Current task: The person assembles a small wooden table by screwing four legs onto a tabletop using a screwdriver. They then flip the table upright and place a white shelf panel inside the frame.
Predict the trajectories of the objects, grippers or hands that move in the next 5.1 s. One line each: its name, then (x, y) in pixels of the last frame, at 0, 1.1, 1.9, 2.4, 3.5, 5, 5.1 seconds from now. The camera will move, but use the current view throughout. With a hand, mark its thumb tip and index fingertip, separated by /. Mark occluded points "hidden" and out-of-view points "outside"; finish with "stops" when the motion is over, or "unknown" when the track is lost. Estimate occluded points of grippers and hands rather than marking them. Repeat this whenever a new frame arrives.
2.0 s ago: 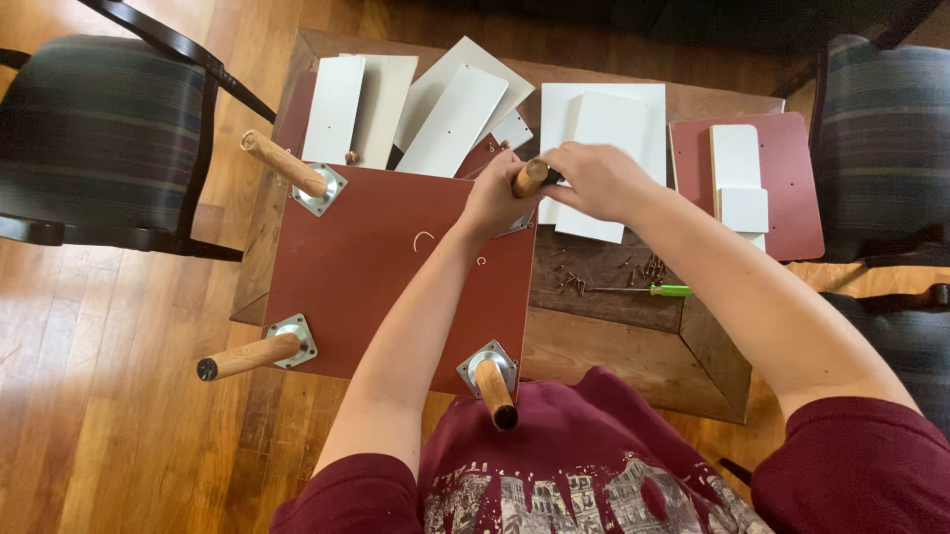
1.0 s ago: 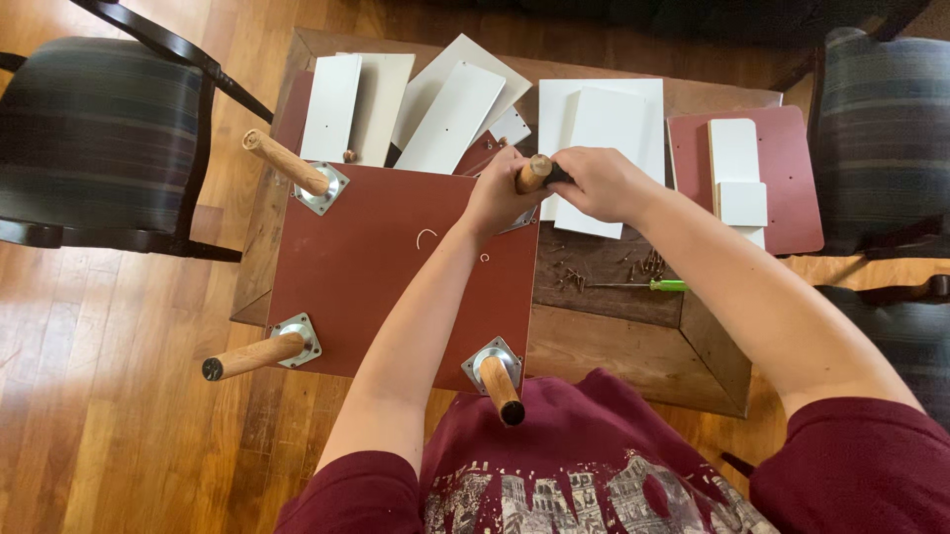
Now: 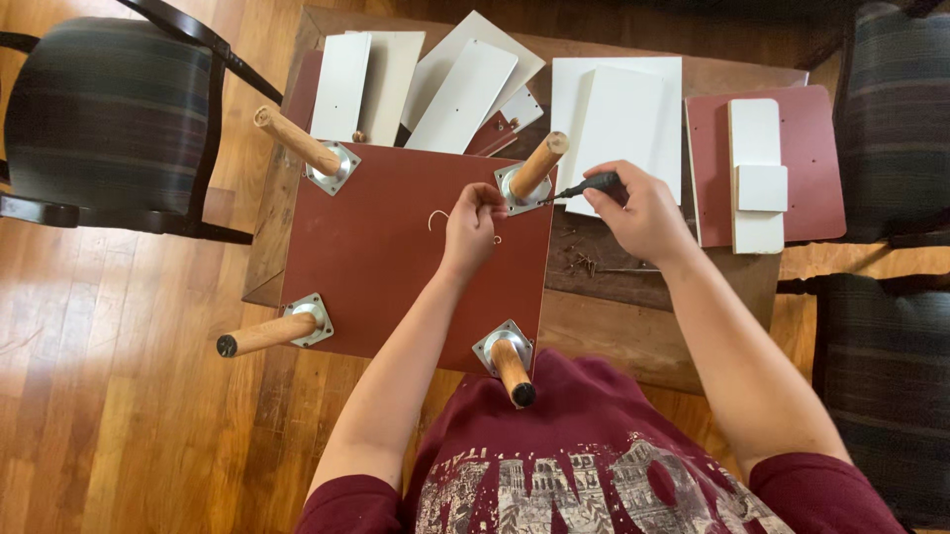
black-handled screwdriver: (592, 184) (558, 159) (549, 196) (560, 196) (586, 183) (559, 177) (556, 175)
left hand: (487, 205)/(497, 195) (491, 204)/(492, 193) (527, 216)/(506, 173) (495, 211)/(499, 187) (496, 219)/(502, 195) (546, 205)/(538, 191) (545, 198)/(540, 188)
right hand: (589, 193)/(589, 178) (524, 162)/(543, 140) (531, 207)/(536, 204) (544, 196)/(547, 193) (569, 180)/(569, 166) (541, 180)/(554, 163) (540, 186)/(555, 163)

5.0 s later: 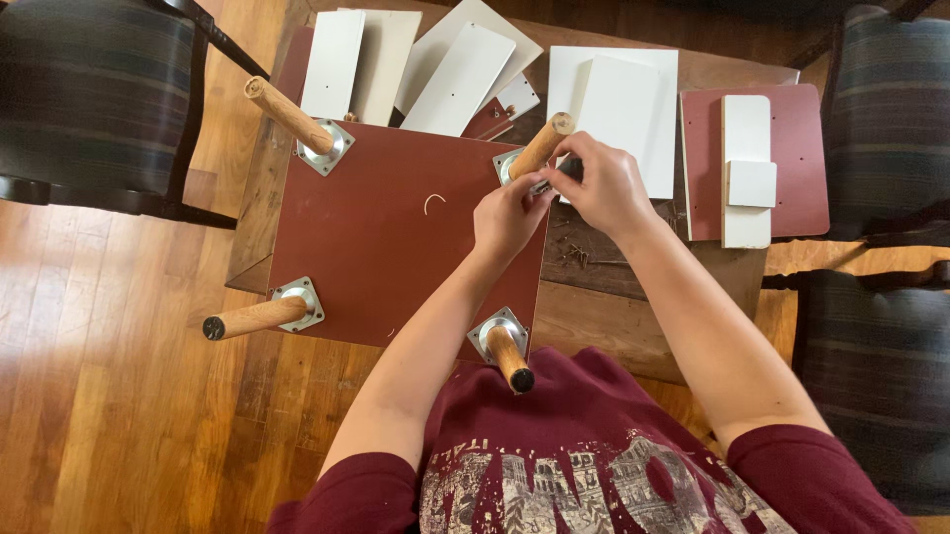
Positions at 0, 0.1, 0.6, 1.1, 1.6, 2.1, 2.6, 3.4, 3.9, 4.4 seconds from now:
black-handled screwdriver: (564, 169) (561, 168) (559, 162) (546, 173) (546, 173) (549, 171) (553, 171) (540, 179) (544, 176) (547, 173)

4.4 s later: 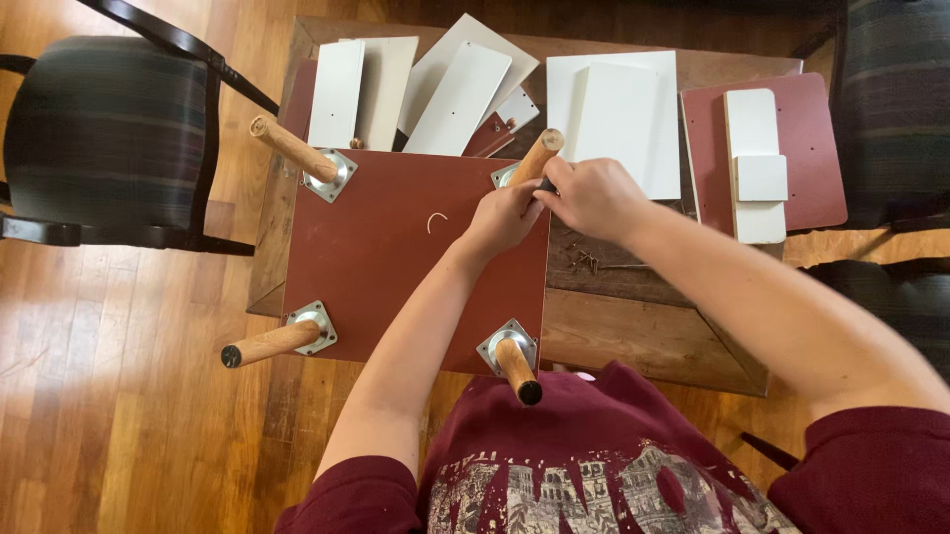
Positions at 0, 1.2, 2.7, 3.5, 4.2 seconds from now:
black-handled screwdriver: (545, 184) (646, 284) (624, 217) (581, 181) (558, 185)
left hand: (539, 204)/(548, 185) (627, 245)/(629, 248) (584, 206)/(583, 203) (519, 205)/(521, 193) (522, 204)/(520, 196)
right hand: (540, 196)/(560, 182) (642, 263)/(643, 270) (595, 203)/(591, 206) (565, 171)/(557, 176) (549, 180)/(547, 179)

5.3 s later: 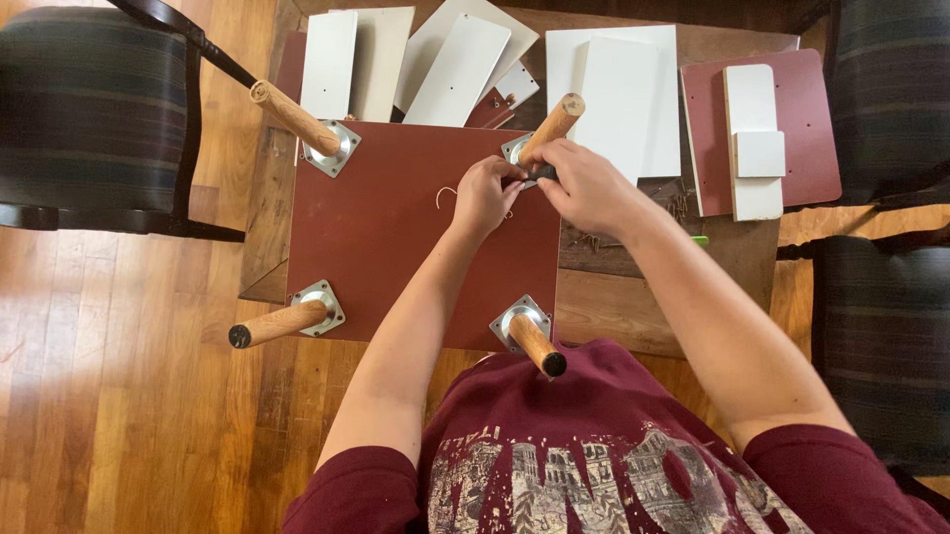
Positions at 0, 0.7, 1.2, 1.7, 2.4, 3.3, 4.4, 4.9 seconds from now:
right hand: (544, 181)/(533, 160) (522, 152)/(560, 145) (517, 166)/(552, 153) (522, 171)/(528, 156) (518, 168)/(552, 159) (524, 173)/(540, 151) (530, 177)/(544, 163) (525, 172)/(522, 156)

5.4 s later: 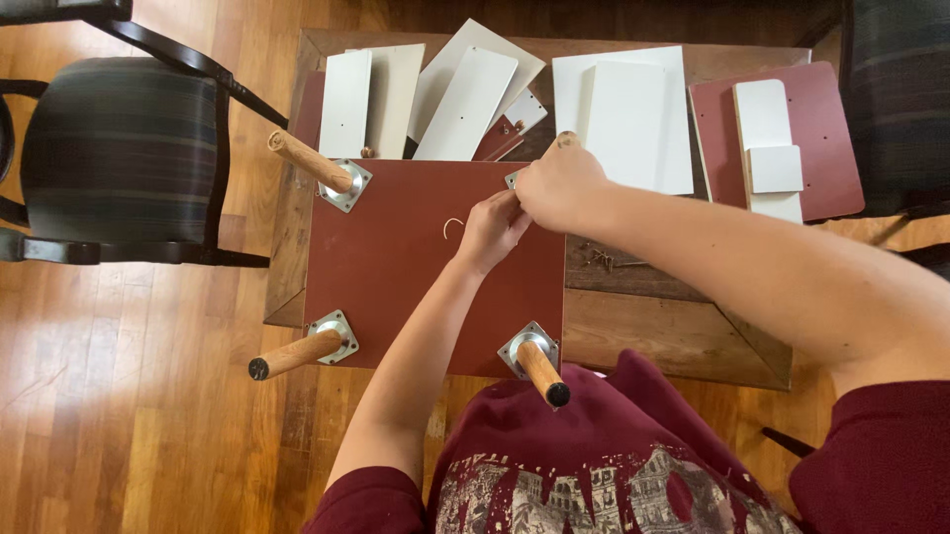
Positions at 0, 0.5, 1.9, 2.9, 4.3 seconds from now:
black-handled screwdriver: hidden hidden (685, 248) hidden (650, 298)
left hand: (532, 210)/(526, 203) (530, 205)/(528, 202) (632, 250)/(635, 248) (580, 272)/(572, 266) (592, 281)/(590, 280)
right hand: (541, 198)/(549, 193) (543, 196)/(545, 190) (699, 235)/(696, 236) (596, 277)/(600, 272) (633, 293)/(634, 293)

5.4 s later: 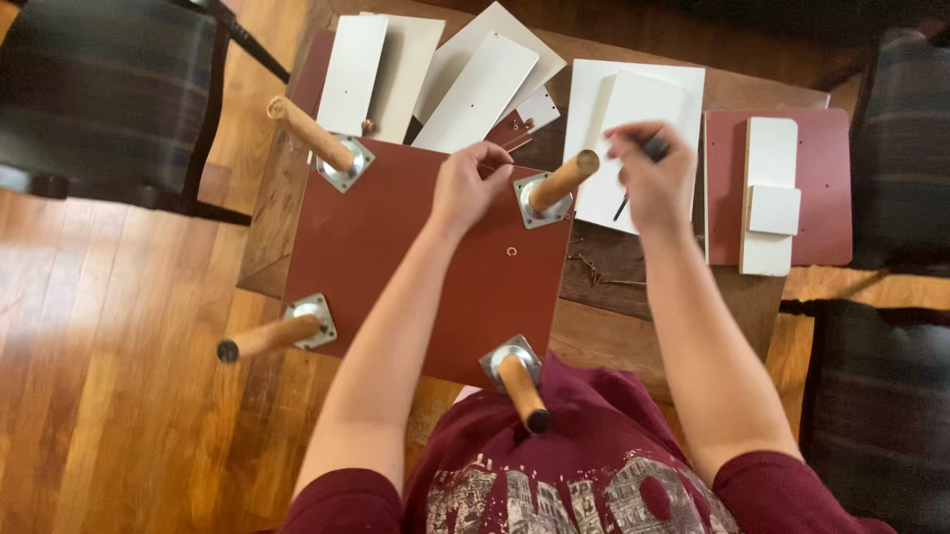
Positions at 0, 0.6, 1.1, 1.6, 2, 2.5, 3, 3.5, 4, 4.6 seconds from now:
black-handled screwdriver: (647, 157) (587, 175) (589, 157) (591, 136) (592, 117) (567, 137) (565, 138) (567, 133) (560, 138) (549, 145)
small metal screw: (508, 163) (534, 174) (537, 170) (533, 169) (538, 170) (533, 174) (533, 174) hidden hidden hidden
left hand: (511, 167)/(509, 161) (522, 176)/(523, 168) (525, 173)/(525, 165) (523, 173)/(523, 165) (529, 175)/(534, 163) (527, 173)/(534, 164) (530, 175)/(534, 166) (556, 157)/(559, 146) (553, 170)/(560, 157) (556, 169)/(555, 153)
right hand: (610, 140)/(611, 137) (559, 191)/(557, 177) (559, 188)/(552, 174) (556, 185)/(550, 169) (597, 120)/(587, 101) (570, 141)/(559, 123) (566, 144)/(558, 128) (545, 135)/(590, 142) (551, 150)/(591, 150) (549, 150)/(557, 132)

